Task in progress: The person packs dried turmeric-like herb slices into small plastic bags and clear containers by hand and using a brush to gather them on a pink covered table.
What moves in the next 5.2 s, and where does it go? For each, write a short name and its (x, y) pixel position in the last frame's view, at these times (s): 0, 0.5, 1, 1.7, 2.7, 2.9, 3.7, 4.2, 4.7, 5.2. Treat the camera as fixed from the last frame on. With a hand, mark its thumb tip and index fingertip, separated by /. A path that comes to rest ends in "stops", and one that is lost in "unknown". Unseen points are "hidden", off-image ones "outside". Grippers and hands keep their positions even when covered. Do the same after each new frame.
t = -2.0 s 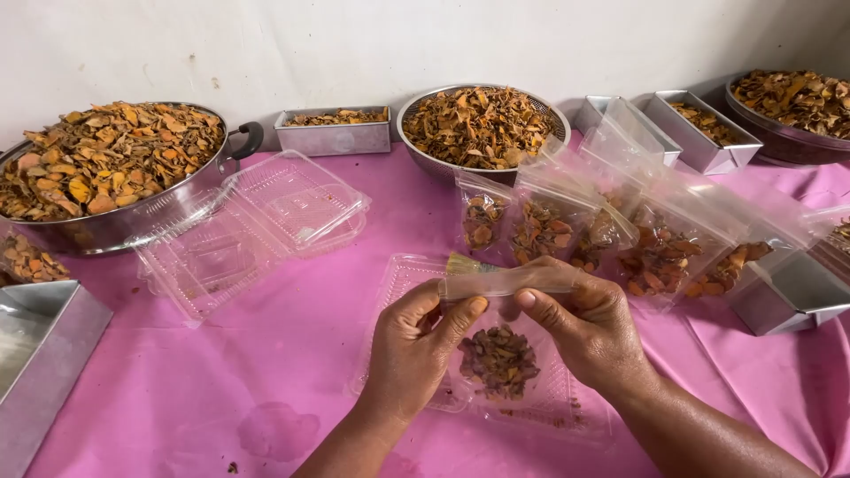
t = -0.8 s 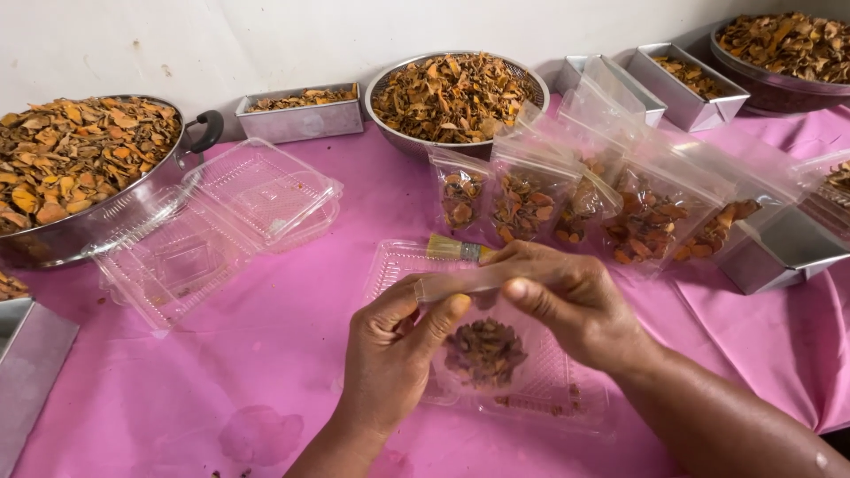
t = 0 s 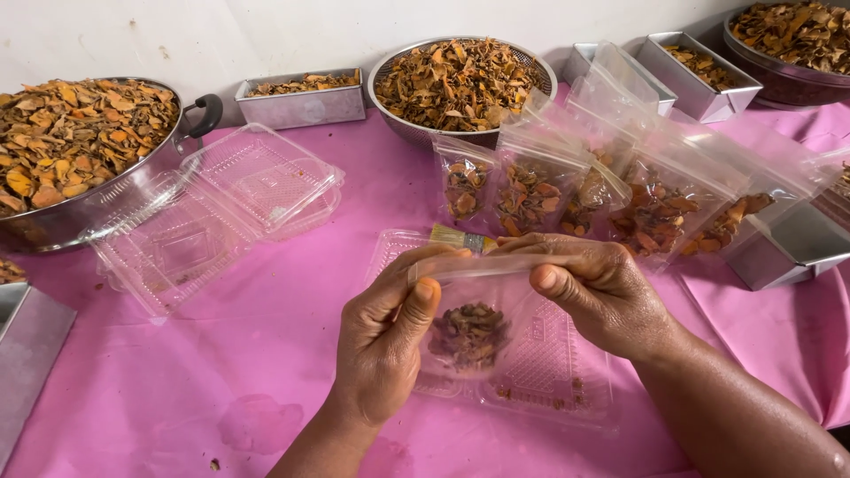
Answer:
small zip bag of herb slices: (478, 312) (527, 203) (438, 144) (434, 169) stops
empty clear clamshell container: (491, 332) (491, 332) (471, 337) (496, 367) (503, 365) (500, 357) (498, 356) (468, 338) (482, 344) (467, 354)
yellow-handled brush: (486, 244) (486, 244) (486, 244) (486, 244) (460, 242) (475, 247) (462, 224) (546, 315) (555, 324) (639, 317)
left hand: (431, 281)/(465, 260) (413, 264)/(394, 213) (451, 407)/(425, 384) (435, 434)/(498, 368) (454, 466)/(519, 396) (461, 462)/(503, 401) (468, 453)/(523, 398) (478, 441)/(505, 408) (488, 457)/(512, 365) (477, 403)/(482, 405)
right hand: (537, 277)/(493, 261) (602, 195)/(572, 219) (463, 136)/(454, 132) (478, 198)/(481, 210) (475, 250)/(458, 239) (496, 259)/(465, 241) (454, 228)/(439, 183) (537, 333)/(515, 281) (573, 333)/(500, 290) (635, 332)/(615, 283)

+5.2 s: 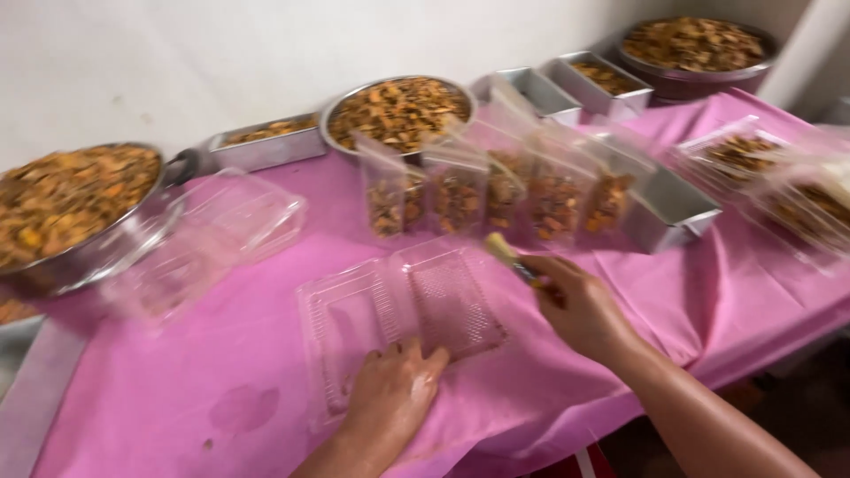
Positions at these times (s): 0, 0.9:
empty clear clamshell container: (401, 323) (188, 213)
yellow-handled brush: (534, 276) (540, 298)
left hand: (423, 369)/(427, 370) (214, 236)/(219, 233)
right hand: (538, 291)/(517, 254) (551, 315)/(521, 267)

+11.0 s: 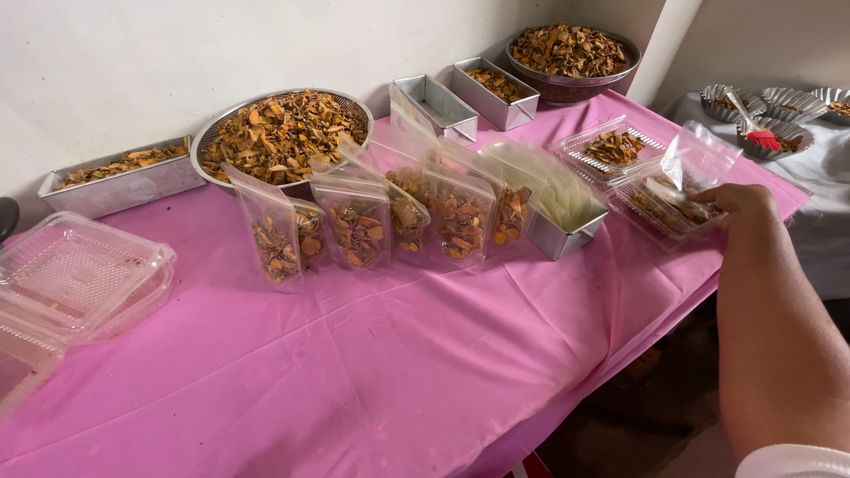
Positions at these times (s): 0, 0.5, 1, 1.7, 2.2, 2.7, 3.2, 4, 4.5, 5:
clear clamshell container with herb slices: (637, 175) (637, 175) (637, 175) (637, 175) (637, 175) (656, 189) (604, 165) (653, 181) (664, 162) (657, 87)
empty clear zip bag: (693, 170) hidden hidden (556, 162) hidden hidden hidden hidden hidden hidden
right hand: (699, 186)/(728, 208) (708, 172)/(725, 181) unknown

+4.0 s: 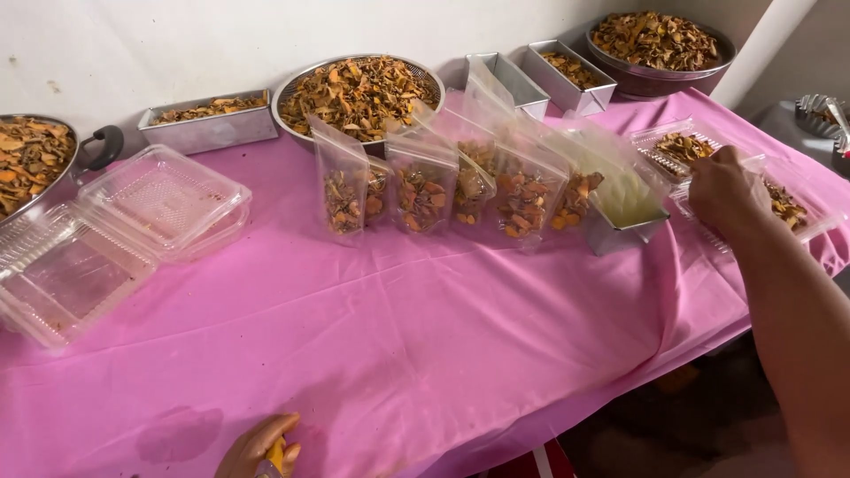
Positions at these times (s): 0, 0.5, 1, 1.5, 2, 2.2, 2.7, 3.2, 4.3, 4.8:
yellow-handled brush: (274, 458) (275, 457) (276, 457) outside outside outside (130, 460) (373, 281) (406, 259) (313, 295)
clear clamshell container with herb slices: (728, 179) (746, 160) (758, 76) (395, 344) (349, 335) (340, 386) (354, 331) (343, 329) stops
left hand: (294, 449)/(293, 417) (294, 449)/(293, 416) (293, 444)/(295, 413) outside/(228, 443) outside outside (181, 467)/(199, 430) (368, 357)/(368, 345) (259, 291)/(279, 264) (244, 300)/(268, 286)
right hand: (699, 179)/(690, 180) (720, 160)/(712, 166) (717, 118)/(705, 120) (449, 419)/(441, 406) (391, 416)/(387, 406) outside/(389, 472) (370, 416)/(359, 380) (378, 294)/(357, 290) (373, 266)/(368, 249) (298, 314)/(317, 325)

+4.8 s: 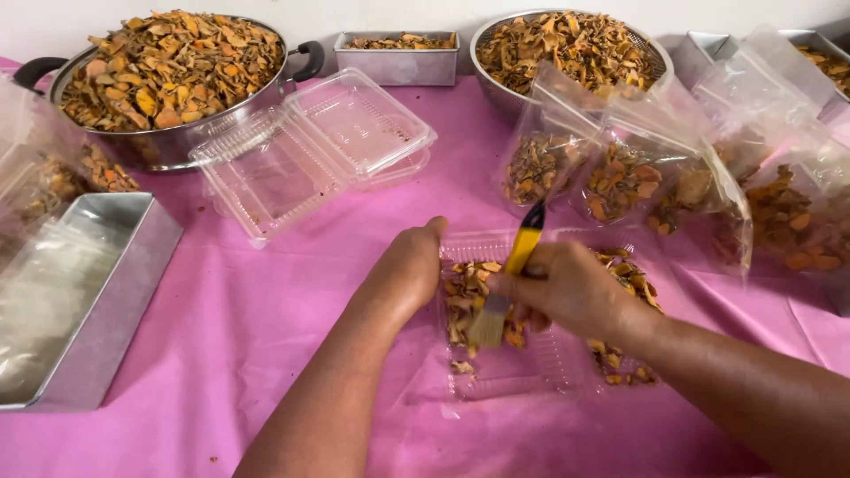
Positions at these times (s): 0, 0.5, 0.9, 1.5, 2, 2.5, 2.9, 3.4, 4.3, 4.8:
yellow-handled brush: (511, 270) (513, 262) (493, 264) (576, 278) (622, 229) (649, 224) (648, 218) (642, 222) stops
clear clamshell container with herb slices: (551, 319) (552, 323) (559, 327) (566, 330) (566, 332) (575, 335) stops
left hand: (434, 253)/(450, 244) (443, 261)/(443, 246) (444, 255)/(440, 248) (457, 249)/(448, 251) (454, 276)/(468, 265) (511, 365)/(535, 372) (488, 331)/(549, 310) (513, 337)/(521, 328) (501, 328)/(540, 320) (512, 272)/(505, 234)
right hand: (493, 285)/(506, 303) (489, 271)/(489, 263) (483, 287)/(473, 271) (552, 295)/(539, 277) (585, 253)/(574, 238) (608, 232)/(596, 218) (609, 230)/(593, 217) (607, 236)/(591, 225) (605, 239)/(588, 227) (632, 223)/(602, 234)

